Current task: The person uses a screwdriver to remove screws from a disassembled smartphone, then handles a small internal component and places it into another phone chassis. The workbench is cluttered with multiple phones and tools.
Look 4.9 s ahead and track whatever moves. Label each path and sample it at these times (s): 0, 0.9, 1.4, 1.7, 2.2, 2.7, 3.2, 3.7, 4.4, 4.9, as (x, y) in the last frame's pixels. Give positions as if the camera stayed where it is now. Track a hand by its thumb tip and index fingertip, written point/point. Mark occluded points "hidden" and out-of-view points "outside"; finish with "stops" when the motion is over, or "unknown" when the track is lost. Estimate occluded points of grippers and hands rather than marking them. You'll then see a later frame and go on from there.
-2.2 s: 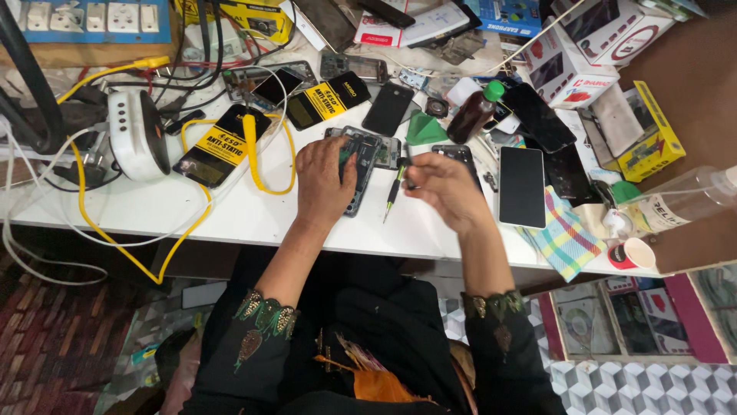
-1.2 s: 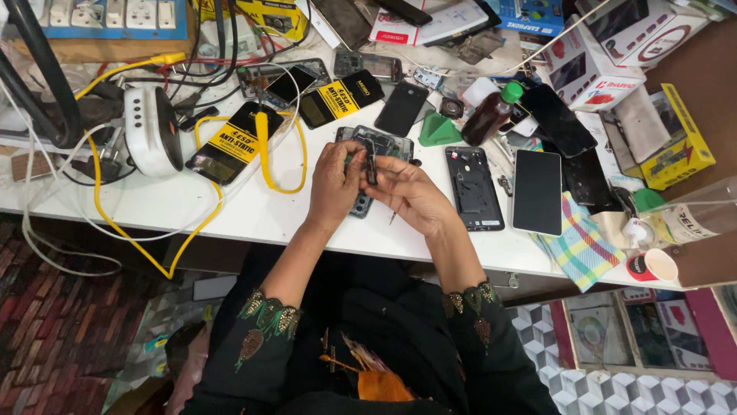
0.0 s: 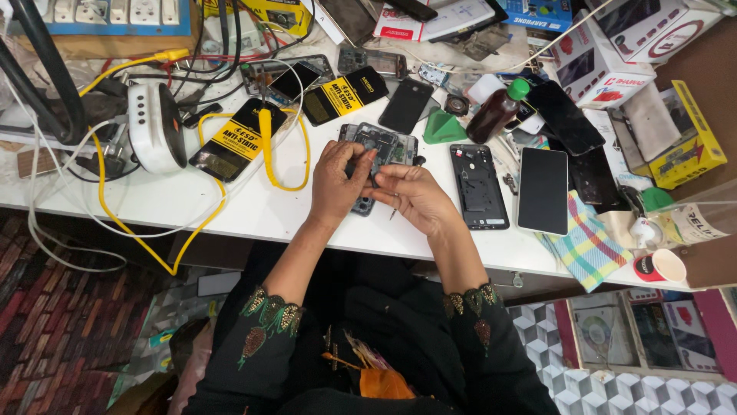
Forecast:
gray phone inner cover plate: (479, 188) (479, 188) (479, 188) (479, 188) (479, 188) (480, 195) (496, 171) (477, 170) (463, 170) (433, 185)
left hand: (373, 156)/(364, 160) (343, 139)/(340, 144) (354, 147)/(347, 149) (356, 147)/(347, 146) (357, 147)/(349, 147) stops
right hand: (382, 178)/(376, 175) (383, 178)/(374, 170) (488, 184)/(478, 168) (502, 195)/(493, 184) (500, 190)/(488, 178) (481, 216)/(472, 176) (503, 176)/(496, 156) (505, 175)/(465, 157) (485, 182)/(458, 156) (428, 211)/(469, 153)

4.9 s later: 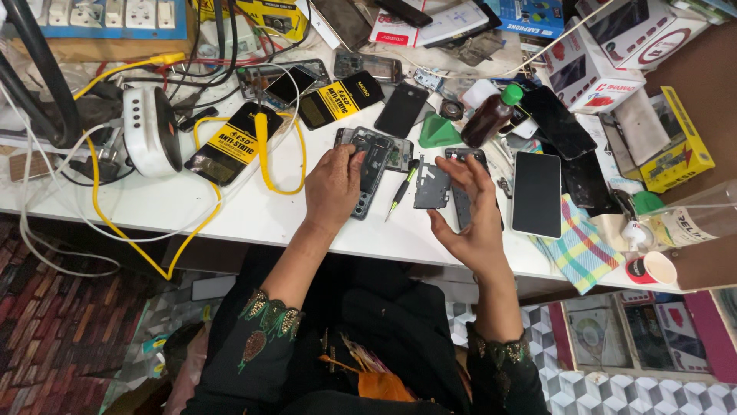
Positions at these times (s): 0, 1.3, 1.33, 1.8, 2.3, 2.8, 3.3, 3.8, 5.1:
gray phone inner cover plate: (432, 187) (428, 243) (429, 243) (428, 247) (424, 194) (399, 159) (403, 165) stops
tiny sensor with flex cable: hidden (476, 198) (476, 198) (476, 198) (476, 198) (476, 198) (481, 196) (482, 194) (420, 177)
left hand: (360, 154)/(353, 151) (435, 179)/(437, 169) (439, 182)/(442, 173) (463, 183)/(467, 173) (416, 177)/(426, 176) (394, 168)/(396, 151) (399, 176)/(401, 158) (398, 179)/(398, 150) (393, 170)/(385, 166)
right hand: (427, 213)/(467, 156) (428, 266)/(452, 225) (427, 266)/(451, 226) (431, 271)/(449, 229) (414, 215)/(446, 188) (491, 203)/(491, 195) (486, 201)/(484, 196) (494, 194)/(489, 193) (428, 175)/(424, 173)

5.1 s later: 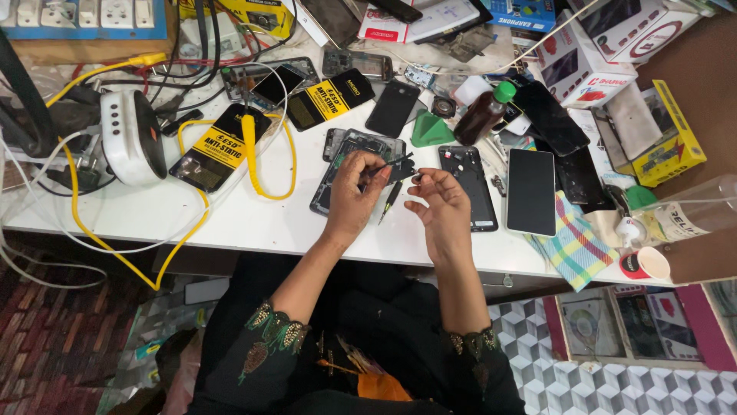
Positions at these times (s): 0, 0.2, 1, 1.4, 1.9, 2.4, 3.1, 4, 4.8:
tiny sensor with flex cable: (416, 179) (415, 181) (394, 170) (393, 169) (397, 170) hidden hidden hidden hidden
left hand: (388, 171)/(380, 167) (387, 168)/(380, 167) (391, 181)/(379, 178) (391, 181)/(380, 178) (395, 179)/(385, 172) (398, 184)/(393, 151) (391, 172)/(390, 163) (390, 173)/(388, 160) (378, 165)/(390, 158)
right hand: (424, 176)/(420, 173) (423, 179)/(418, 177) (407, 176)/(410, 168) (407, 176)/(408, 169) (411, 173)/(415, 168) (411, 171)/(418, 167) (405, 174)/(412, 168) (416, 175)/(419, 161) (398, 189)/(397, 173)

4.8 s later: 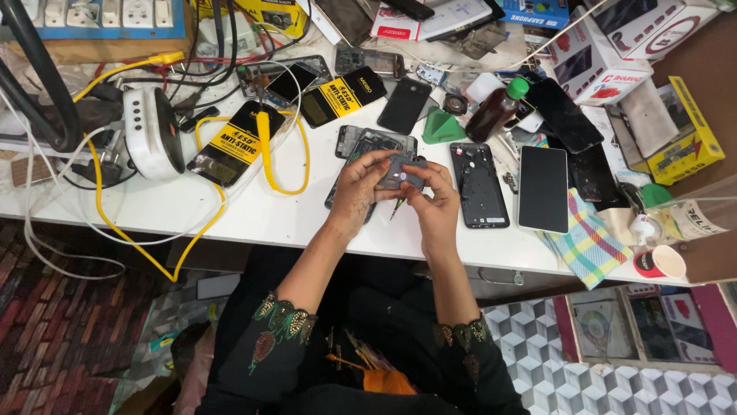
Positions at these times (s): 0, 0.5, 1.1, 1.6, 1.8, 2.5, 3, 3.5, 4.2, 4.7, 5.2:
left hand: (385, 162)/(398, 155) (385, 163)/(397, 155) (385, 161)/(395, 153) (385, 160)/(395, 152) (387, 162)/(395, 151) (399, 177)/(398, 148) (399, 178)/(398, 148) (389, 172)/(398, 150) stops
right hand: (405, 187)/(404, 171) (400, 187)/(402, 172) (401, 189)/(402, 174) (398, 190)/(399, 175) (399, 190)/(400, 175) (414, 190)/(424, 166) (416, 191)/(425, 163) (408, 183)/(426, 159) (409, 181)/(426, 160) (407, 189)/(413, 167) (404, 183)/(409, 169)

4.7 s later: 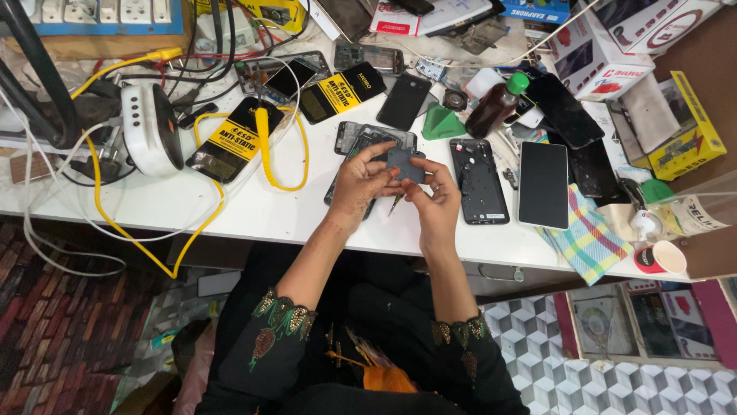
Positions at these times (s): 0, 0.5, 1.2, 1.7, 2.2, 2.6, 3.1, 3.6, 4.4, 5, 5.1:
right hand: (407, 186)/(413, 164) (404, 180)/(408, 166) (400, 187)/(402, 165) (398, 185)/(401, 171) (403, 190)/(407, 165) (405, 183)/(424, 153) (402, 183)/(420, 153) (403, 181)/(422, 154) (435, 185)/(439, 156) (395, 183)/(402, 166) (396, 182)/(402, 167)

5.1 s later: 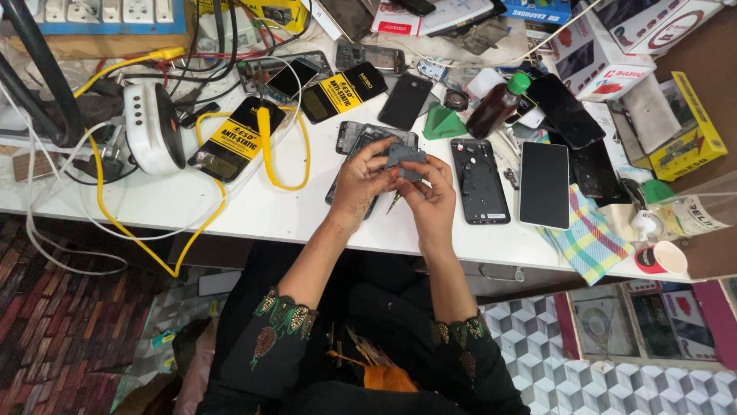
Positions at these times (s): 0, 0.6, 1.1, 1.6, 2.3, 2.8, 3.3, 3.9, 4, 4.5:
left hand: (395, 171)/(393, 139) (388, 157)/(394, 142) (388, 159)/(394, 142) (388, 158)/(394, 142) (374, 151)/(381, 136) (376, 153)/(387, 141) stops
right hand: (398, 182)/(403, 166) (400, 184)/(404, 167) (402, 185)/(406, 169) (403, 186)/(406, 173) (413, 185)/(418, 172) (493, 171)/(507, 162) (487, 196)/(495, 184) (484, 203)/(489, 190) (484, 203)/(490, 190) (450, 190)/(456, 175)

